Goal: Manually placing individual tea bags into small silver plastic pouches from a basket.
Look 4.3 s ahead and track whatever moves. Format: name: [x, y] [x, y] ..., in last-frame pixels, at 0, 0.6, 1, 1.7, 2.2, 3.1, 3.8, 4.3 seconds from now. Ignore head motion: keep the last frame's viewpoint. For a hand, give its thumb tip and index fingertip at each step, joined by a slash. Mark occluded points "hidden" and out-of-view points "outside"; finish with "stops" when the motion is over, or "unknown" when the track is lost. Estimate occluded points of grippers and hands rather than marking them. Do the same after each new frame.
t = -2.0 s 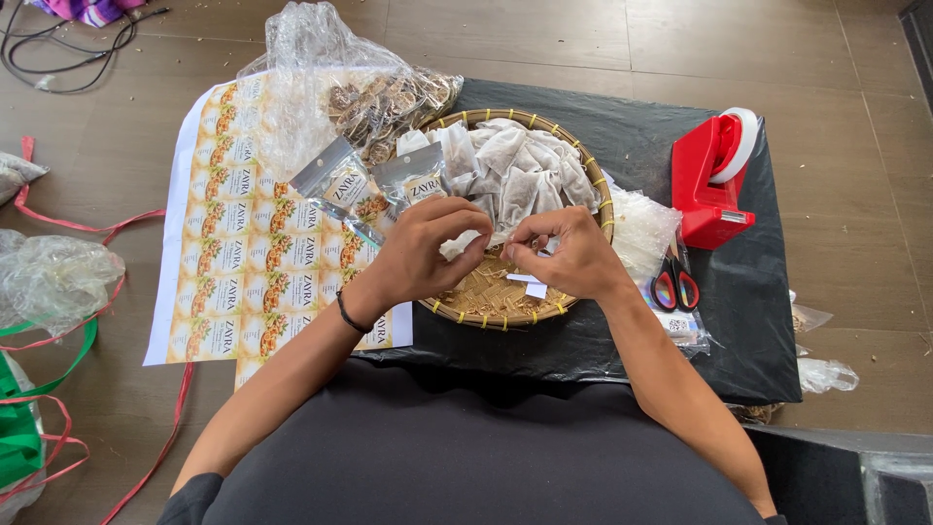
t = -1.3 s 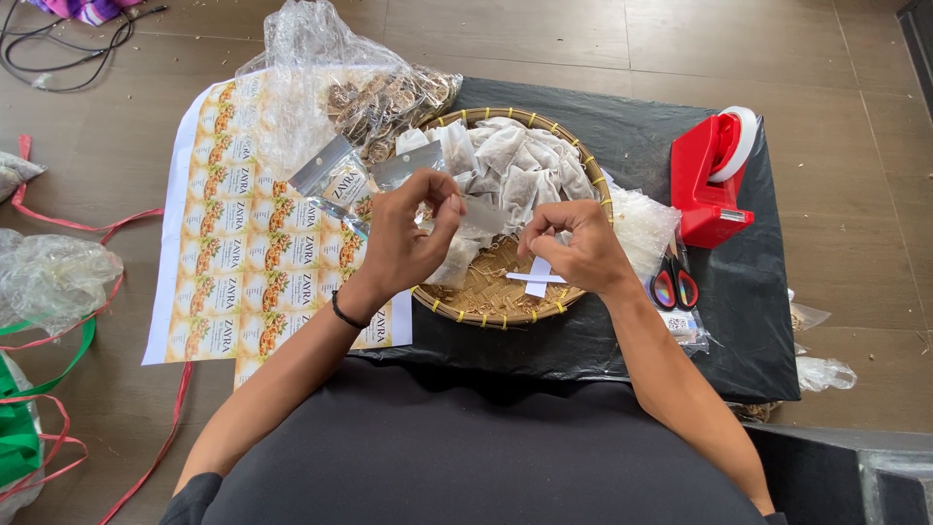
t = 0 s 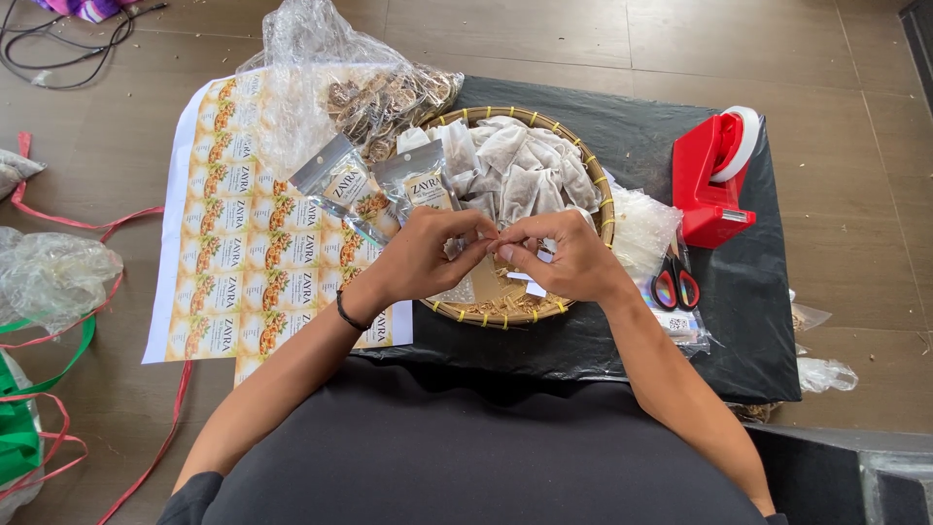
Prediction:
right hand: [506, 248]/[497, 255] [521, 219]/[496, 254] [509, 234]/[502, 261] [505, 251]/[498, 254] [509, 239]/[502, 241] [511, 234]/[501, 233] stops

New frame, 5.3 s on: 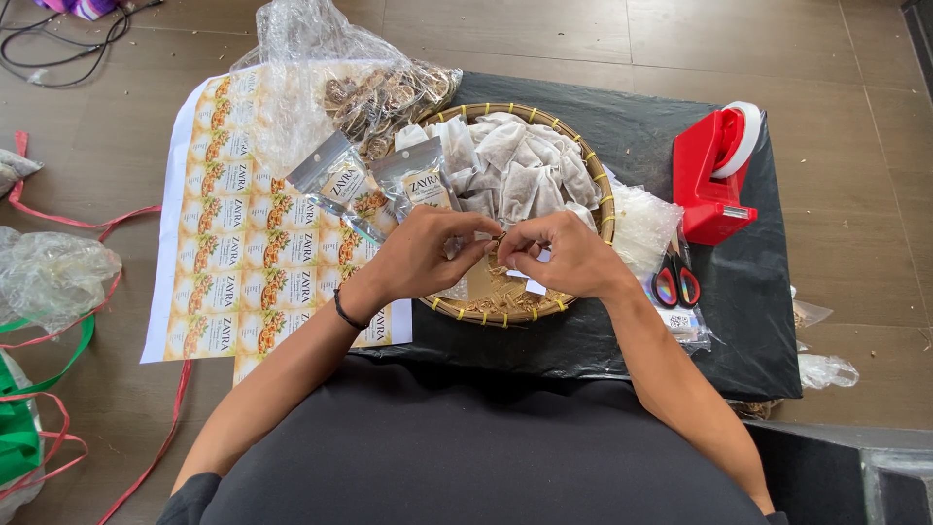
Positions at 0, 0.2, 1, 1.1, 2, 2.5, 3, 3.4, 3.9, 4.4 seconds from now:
small clear plastic pouch: [465, 258] [465, 258] [468, 256] [468, 255] [469, 258] [479, 239] [480, 235] [478, 236] [483, 244] [478, 247]
left hand: [485, 243]/[506, 236] [486, 242]/[507, 235] [488, 242]/[507, 236] [487, 241]/[505, 235] [482, 226]/[488, 223] [482, 232]/[494, 204] [482, 234]/[489, 213] [503, 258]/[492, 216] [487, 237]/[491, 207] [487, 235]/[486, 217]
right hand: [514, 261]/[502, 260] [513, 273]/[505, 271] [514, 280]/[508, 283] [514, 286]/[510, 289] [499, 263]/[494, 256] [515, 225]/[510, 221] [517, 224]/[498, 222] [515, 225]/[512, 226] [513, 231]/[505, 231] [510, 239]/[500, 232]

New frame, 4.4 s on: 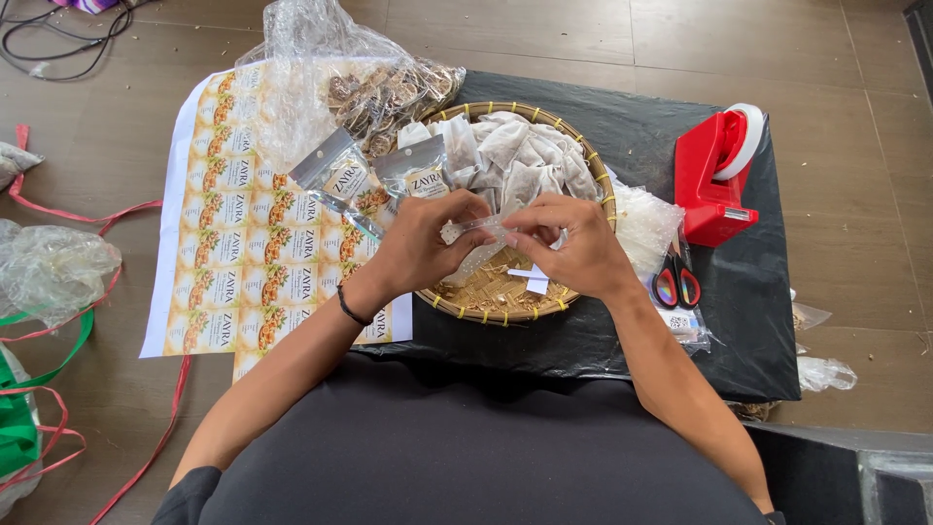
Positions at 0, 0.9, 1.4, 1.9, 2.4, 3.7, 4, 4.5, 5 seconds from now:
small clear plastic pouch: [480, 246] [477, 245] [481, 251] [485, 253] [489, 228] [486, 235] [491, 238] [489, 242] [491, 248]
white tea bag: hidden hidden hidden hidden hidden [532, 206] [523, 217] [511, 222] [514, 224]
left hand: [489, 234]/[488, 216] [497, 263]/[487, 235] [498, 288]/[511, 228] [496, 293]/[512, 231] [494, 259]/[507, 200] [494, 268]/[507, 210] [498, 276]/[512, 219] [491, 272]/[497, 239] [499, 281]/[513, 235]
right hand: [512, 238]/[502, 231] [511, 246]/[506, 247] [513, 270]/[514, 271] [514, 268]/[510, 271] [523, 222]/[514, 221] [552, 187]/[544, 189] [531, 204]/[526, 203] [534, 213]/[520, 214] [531, 208]/[522, 214]

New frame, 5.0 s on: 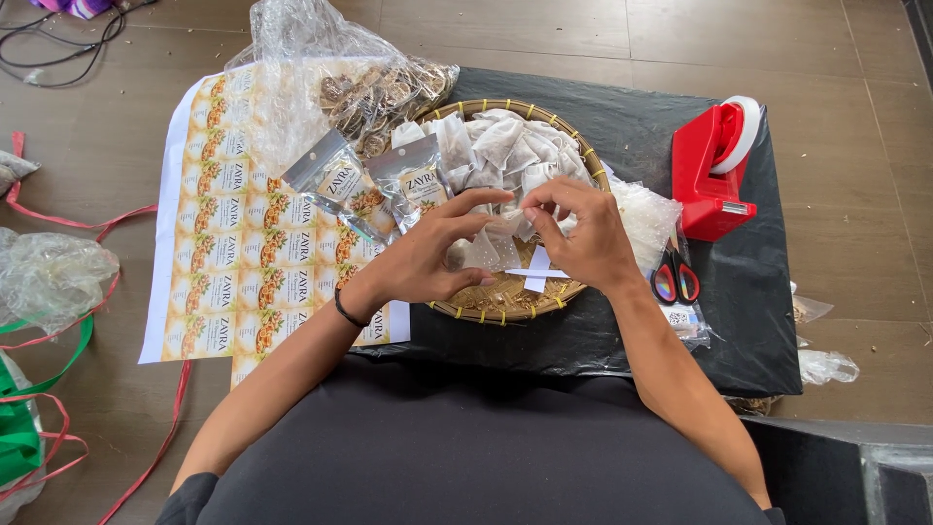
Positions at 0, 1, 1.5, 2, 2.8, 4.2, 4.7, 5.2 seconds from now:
left hand: [498, 281]/[512, 235] [486, 267]/[509, 231] [490, 282]/[516, 238] [493, 279]/[493, 257] [492, 282]/[507, 264] [492, 274]/[510, 249] [491, 259]/[504, 217] [481, 246]/[493, 225]
right hand: [530, 207]/[521, 213] [527, 216]/[515, 217] [525, 222]/[514, 225] [524, 228]/[515, 233] [522, 232]/[516, 235] [518, 244]/[510, 227] [535, 219]/[525, 208] [556, 201]/[561, 198]

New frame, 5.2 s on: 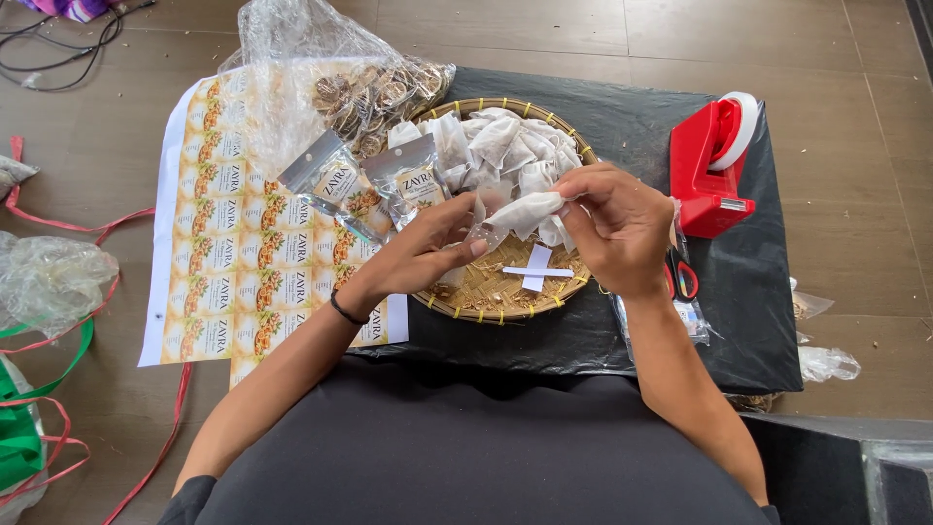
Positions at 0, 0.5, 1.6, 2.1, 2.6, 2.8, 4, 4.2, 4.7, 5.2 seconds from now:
white tea bag: [525, 211] [517, 218] [487, 240] stops
left hand: [480, 245]/[492, 225] [481, 255]/[509, 211] [476, 249]/[508, 220] [475, 246]/[500, 225] [477, 247]/[503, 217] [478, 245]/[504, 212] [448, 201]/[463, 156] [292, 97]/[300, 74] [301, 127]/[305, 105] [340, 130]/[344, 141]
right hand: [554, 199]/[559, 196] [546, 201]/[550, 206] [502, 242]/[481, 232] [506, 240]/[496, 226] [504, 252]/[488, 239] [510, 243]/[497, 227] [507, 236]/[501, 238] [516, 242]/[514, 239] [510, 238]/[503, 238] [507, 239]/[500, 237]

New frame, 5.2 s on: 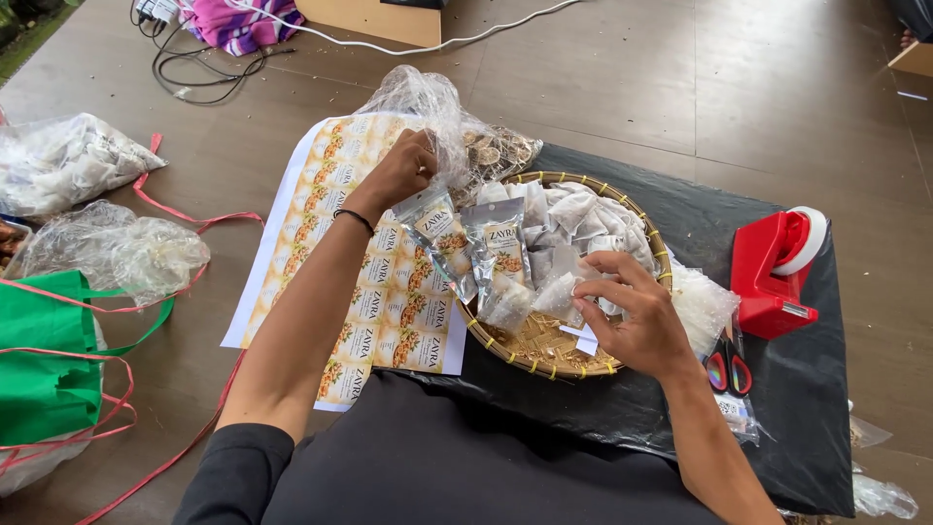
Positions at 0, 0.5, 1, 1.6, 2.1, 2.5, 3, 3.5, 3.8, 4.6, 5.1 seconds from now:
brown dried fruit slice: hidden hidden hidden hidden hidden hidden hidden hidden [433, 149] [408, 140] [569, 266]
left hand: [428, 177]/[429, 187] [420, 165]/[428, 163] [401, 152]/[412, 141] [415, 162]/[429, 155] [434, 166]/[429, 171] [452, 164]/[441, 163] [449, 167]/[438, 173] [442, 169]/[436, 169] [440, 155]/[445, 156] [398, 145]/[384, 131] [557, 268]/[557, 244]

